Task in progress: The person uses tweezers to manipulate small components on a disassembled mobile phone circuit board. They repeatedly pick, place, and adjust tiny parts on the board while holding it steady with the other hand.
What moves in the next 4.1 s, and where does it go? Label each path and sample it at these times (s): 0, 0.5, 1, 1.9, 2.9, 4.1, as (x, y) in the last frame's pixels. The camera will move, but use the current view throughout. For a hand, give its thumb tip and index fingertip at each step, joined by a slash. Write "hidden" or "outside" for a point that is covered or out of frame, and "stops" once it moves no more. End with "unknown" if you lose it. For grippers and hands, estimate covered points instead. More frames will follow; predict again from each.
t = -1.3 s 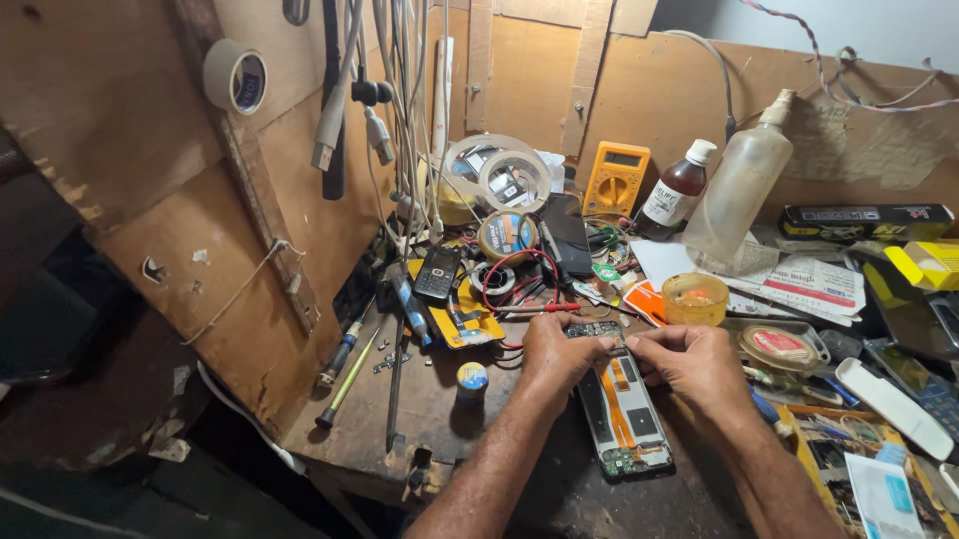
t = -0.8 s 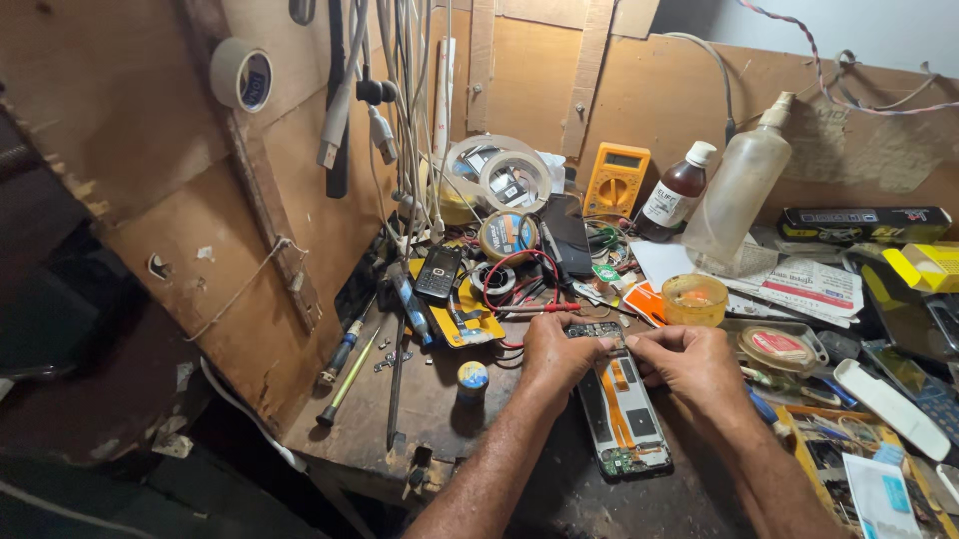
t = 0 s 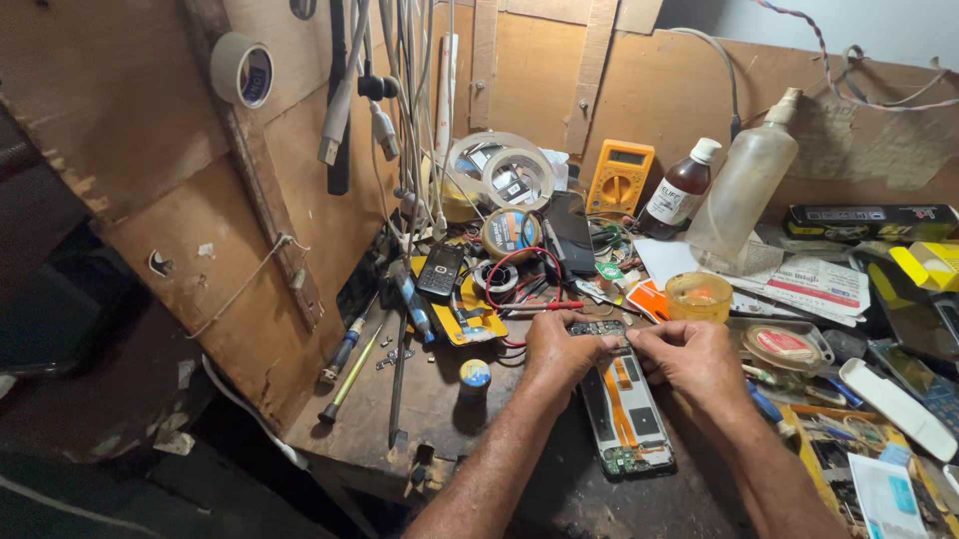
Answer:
disassembled smartphone with exposed circuit board: (622, 400) (622, 399) (620, 397) (614, 382) (612, 385) (614, 376)
left hand: (613, 343)/(595, 328) (613, 342)/(597, 327) (606, 332)/(605, 326) (589, 326)/(581, 319) (563, 304)/(586, 326) (640, 402)/(617, 340)
right hand: (634, 335)/(632, 342) (634, 337)/(632, 345) (626, 335)/(623, 339) (639, 369)/(631, 372) (651, 360)/(650, 369) (721, 365)/(723, 349)

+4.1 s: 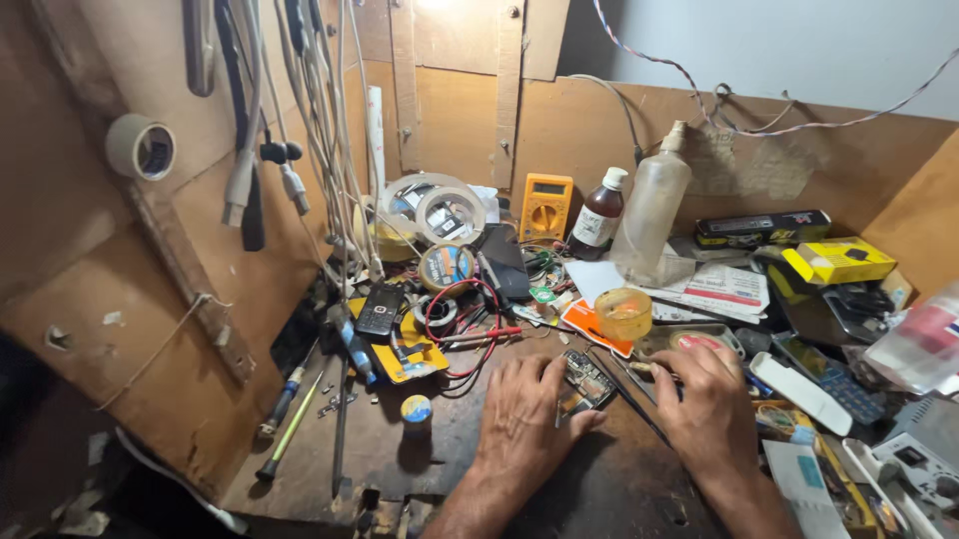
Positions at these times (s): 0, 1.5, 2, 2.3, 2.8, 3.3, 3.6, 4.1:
disassembled smartphone with exposed circuit board: (562, 394) (553, 389) (549, 382) (548, 383) (556, 381) (528, 352) (526, 347) (526, 342)
small pale cleaning brush: (664, 374) (610, 375) (586, 363) (583, 366) (653, 368) (675, 385) (689, 394) (711, 411)
left hand: (589, 417)/(561, 359) (586, 410)/(549, 333) (578, 408)/(542, 330) (581, 407)/(543, 332) (583, 407)/(544, 335) (553, 353)/(536, 305) (568, 356)/(544, 309) (576, 358)/(533, 302)
right hand: (656, 372)/(657, 356) (596, 369)/(592, 348) (581, 377)/(567, 358) (584, 368)/(573, 349) (649, 368)/(650, 352) (621, 398)/(636, 371) (630, 387)/(637, 364) (757, 346)/(751, 356)

